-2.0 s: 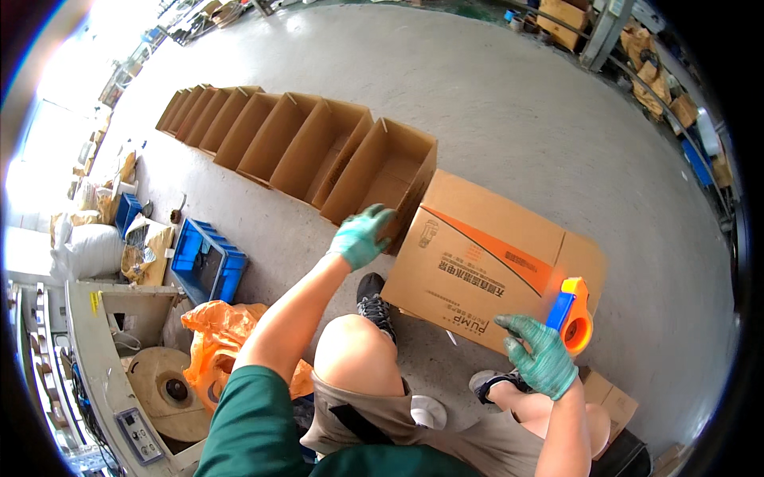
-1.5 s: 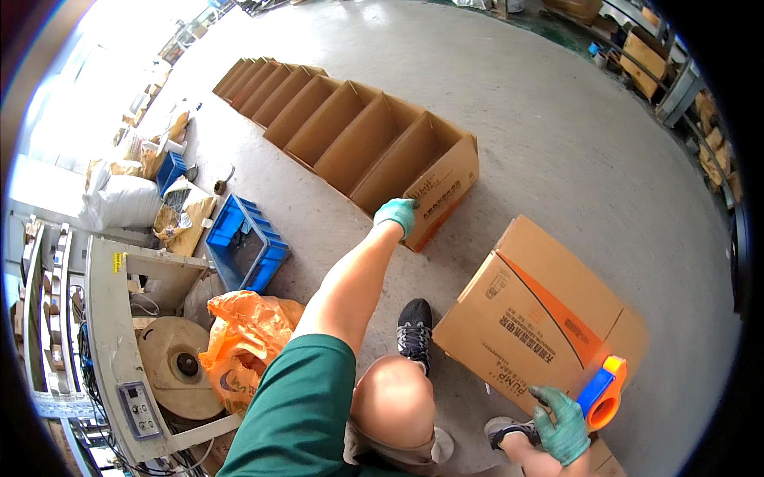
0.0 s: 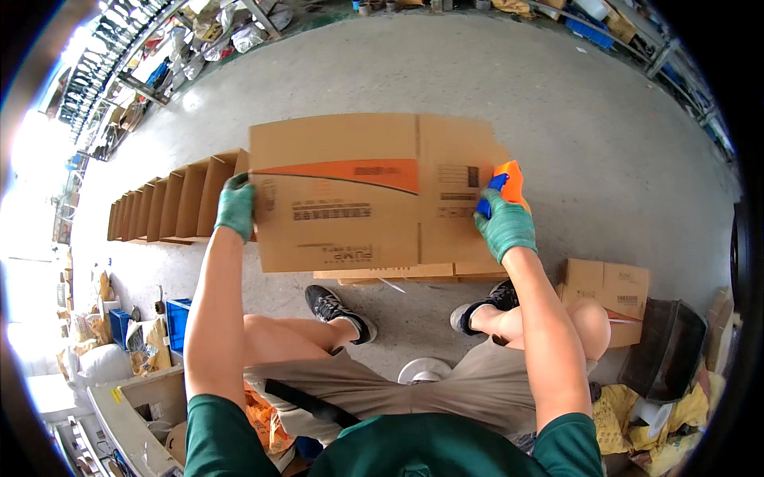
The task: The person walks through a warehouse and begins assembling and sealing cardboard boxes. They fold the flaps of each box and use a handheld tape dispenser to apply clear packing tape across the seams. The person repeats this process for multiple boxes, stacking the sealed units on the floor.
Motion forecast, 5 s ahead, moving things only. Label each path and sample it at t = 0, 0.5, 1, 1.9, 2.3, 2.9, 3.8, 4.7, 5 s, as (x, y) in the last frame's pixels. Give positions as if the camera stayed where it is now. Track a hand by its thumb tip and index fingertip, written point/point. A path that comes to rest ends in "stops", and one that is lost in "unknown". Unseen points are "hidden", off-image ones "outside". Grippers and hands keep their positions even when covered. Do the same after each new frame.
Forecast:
brown cardboard box with orange stripe: (376, 193) (357, 182) (347, 186) (376, 182) (372, 190) (377, 194) (372, 201) (351, 210) (351, 210)
orange and blue tape dispenser: (504, 191) (463, 250) (463, 250) (463, 250) (463, 250) (463, 250) (500, 198) (392, 173) (393, 175)
left hand: (253, 183)/(256, 171) (231, 198)/(232, 180) (237, 202)/(234, 179) (280, 195)/(276, 187) (291, 189)/(257, 159) (280, 192)/(278, 165) (285, 193)/(282, 165) (288, 175)/(287, 157) (342, 161)/(386, 188)
right hand: (478, 211)/(483, 197) (464, 187)/(470, 148) (446, 173)/(438, 165) (458, 116)/(454, 103) (447, 139)/(445, 114) (445, 171)/(440, 138) (488, 219)/(492, 205) (440, 132)/(448, 142) (438, 132)/(446, 142)

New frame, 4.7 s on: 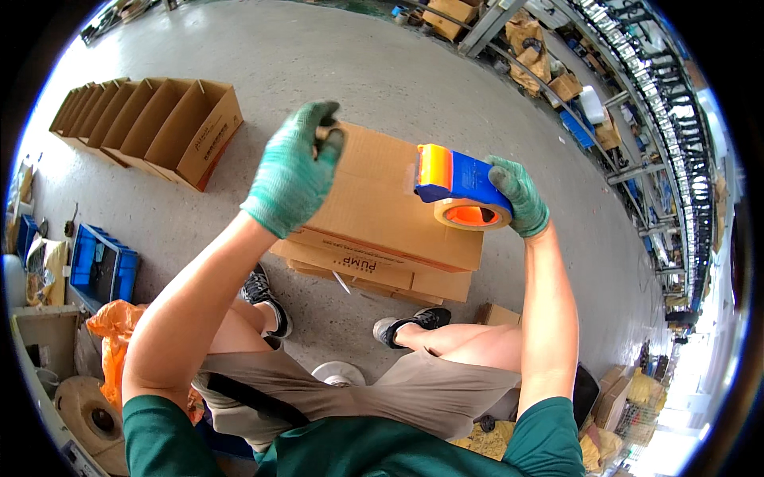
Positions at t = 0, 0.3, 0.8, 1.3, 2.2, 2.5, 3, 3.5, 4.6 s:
brown cardboard box with orange stripe: (382, 200) (382, 200) (382, 200) (382, 200) (390, 194) (399, 194) (398, 195) (394, 193) (421, 149)
orange and blue tape dispenser: (460, 188) (459, 191) (441, 186) (417, 182) (566, 234) (532, 234) (487, 233) (450, 232) (450, 232)
left hand: (339, 135)/(340, 117) (399, 151)/(417, 193) (368, 147)/(361, 158) (269, 148)/(276, 155) (307, 138)/(318, 135) (316, 156)/(310, 136) (313, 156)/(309, 133) (311, 154)/(312, 120) (185, 83)/(250, 87)
right hand: (489, 172)/(482, 181) (489, 172)/(483, 180) (473, 174)/(468, 181) (436, 175)/(448, 182) (577, 233)/(570, 220) (539, 234)/(538, 222) (463, 248)/(463, 241) (490, 187)/(488, 184) (549, 204)/(517, 170)

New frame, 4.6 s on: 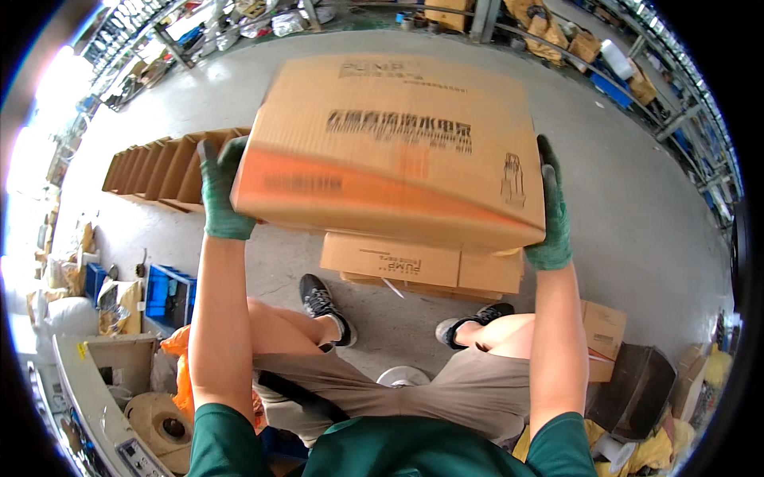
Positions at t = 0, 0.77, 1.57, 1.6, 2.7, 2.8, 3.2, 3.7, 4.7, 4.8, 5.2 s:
brown cardboard box with orange stripe: (392, 153) (265, 154) (280, 164) (277, 163) (217, 167) stops
brown cardboard box with orange stripe: (420, 260) (420, 260) (420, 260) (420, 260) (418, 221) (422, 222) (439, 225) (429, 224) (385, 162) (375, 163) (369, 169)
orange and blue tape dispenser: (487, 225) (487, 225) (487, 225) (487, 225) (495, 217) (499, 219) (502, 220) (501, 218) (491, 257) stops
left hand: (208, 146)/(262, 136) (229, 214)/(239, 215) (294, 218)/(292, 207) (290, 215)/(287, 204) (333, 207)/(337, 205) (335, 205)/(338, 204) (345, 197)/(344, 195) (331, 203)/(334, 202) (265, 173)/(267, 154) (266, 176)/(269, 157) (276, 182)/(278, 163)
right hand: (560, 171)/(527, 146) (460, 198)/(458, 161) (437, 266)/(429, 251) (437, 266)/(429, 250) (484, 247)/(488, 223) (479, 238)/(483, 229) (485, 241)/(478, 232) (484, 241)/(476, 228) (495, 200)/(502, 165) (489, 169)/(495, 126) (485, 181)/(482, 157)

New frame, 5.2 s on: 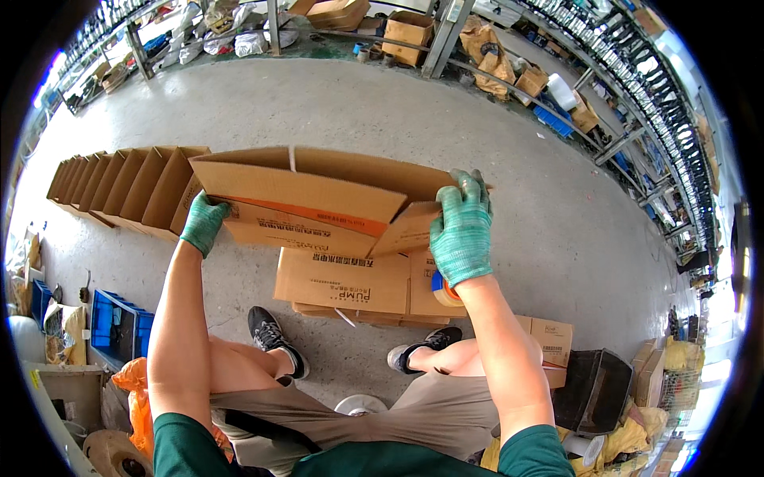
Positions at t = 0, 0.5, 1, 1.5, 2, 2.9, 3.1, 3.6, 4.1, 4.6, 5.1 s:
brown cardboard box with orange stripe: (334, 200) (368, 203) (380, 214) (365, 222) (368, 224) (385, 225) (384, 224) (367, 227) (308, 229) stops
orange and blue tape dispenser: (445, 289) (445, 289) (445, 289) (445, 289) (445, 289) (473, 261) (481, 226) (412, 203) (420, 209) (416, 211) (380, 212)
left hand: (231, 209)/(233, 188) (294, 244)/(288, 183) (303, 200)/(290, 183) (302, 198)/(291, 167) (289, 200)/(291, 172) (289, 203)/(290, 176) (289, 204)/(290, 177) (291, 204)/(292, 178) (349, 201)/(358, 207) (380, 199)/(386, 213) (248, 198)/(259, 200)
right hand: (441, 214)/(441, 191) (442, 225)/(429, 210) (478, 190)/(476, 182) (446, 227)/(441, 209) (439, 226)/(440, 206) (443, 274)/(445, 258) (468, 245)/(469, 233) (444, 188)/(432, 181) (455, 200)/(452, 203) (447, 202)/(446, 204) (404, 206)/(417, 207)

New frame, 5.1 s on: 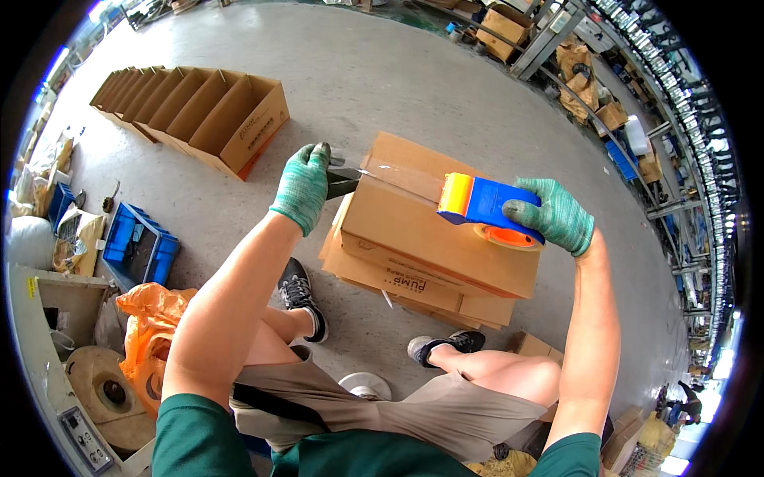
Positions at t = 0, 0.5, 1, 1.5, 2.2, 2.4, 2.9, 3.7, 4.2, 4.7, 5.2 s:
brown cardboard box with orange stripe: (432, 217) (432, 217) (475, 220) (529, 231) (547, 235) (527, 233) (534, 236) (688, 305) (300, 121) (291, 125) (311, 125)
orange and blue tape dispenser: (489, 210) (490, 210) (572, 244) (567, 265) hidden hidden hidden (502, 260) stops
left hand: (326, 144)/(337, 150) (350, 167)/(349, 154) (376, 162)/(384, 158) (385, 175)/(382, 156) (393, 179)/(393, 158) (379, 177)/(380, 158) (377, 166)/(369, 139) (299, 127)/(314, 151) (235, 167)/(242, 169) (287, 194)/(290, 180) (275, 179)/(274, 170)
right hand: (504, 209)/(508, 212) (497, 206)/(506, 215) (585, 249)/(589, 252) (565, 262)/(565, 243) (513, 259)/(512, 251) (538, 211)/(539, 201) (515, 203)/(524, 184) (533, 257)/(537, 202) (519, 244)/(514, 210) (489, 263)/(481, 248) (503, 265)/(503, 248)

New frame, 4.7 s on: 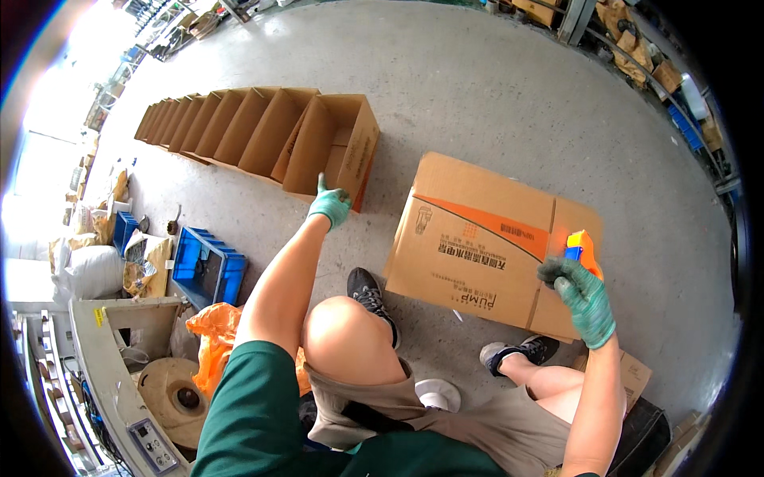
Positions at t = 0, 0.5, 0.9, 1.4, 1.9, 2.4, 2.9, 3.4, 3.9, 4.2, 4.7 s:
brown cardboard box with orange stripe: (333, 149) (361, 140) (338, 193) stops
brown cardboard box with orange stripe: (492, 244) (492, 244) (511, 255) (532, 271) (521, 223) (521, 243) (533, 235) (531, 239) (521, 241) (515, 239) (522, 256)
orange and blue tape dispenser: (581, 254) (581, 254) (581, 262) (582, 257) (586, 300) (582, 341) stops
left hand: (353, 205)/(355, 190) (339, 190)/(337, 180) (412, 204)/(411, 201) (415, 178)/(417, 171) (340, 150)/(343, 131) (347, 155)/(350, 133) (401, 203)/(391, 132) (437, 227)/(440, 190) (447, 183)/(422, 131) (435, 178)/(434, 146) (421, 176)/(430, 147)
right hand: (564, 286)/(556, 267) (579, 283)/(580, 261) (564, 293)/(564, 265) (559, 265)/(570, 257) (558, 302)/(570, 283) (599, 263)/(620, 227) (621, 265)/(614, 246) (602, 250)/(596, 239) (612, 213)/(617, 199) (596, 233)/(609, 208) (602, 251)/(611, 223)

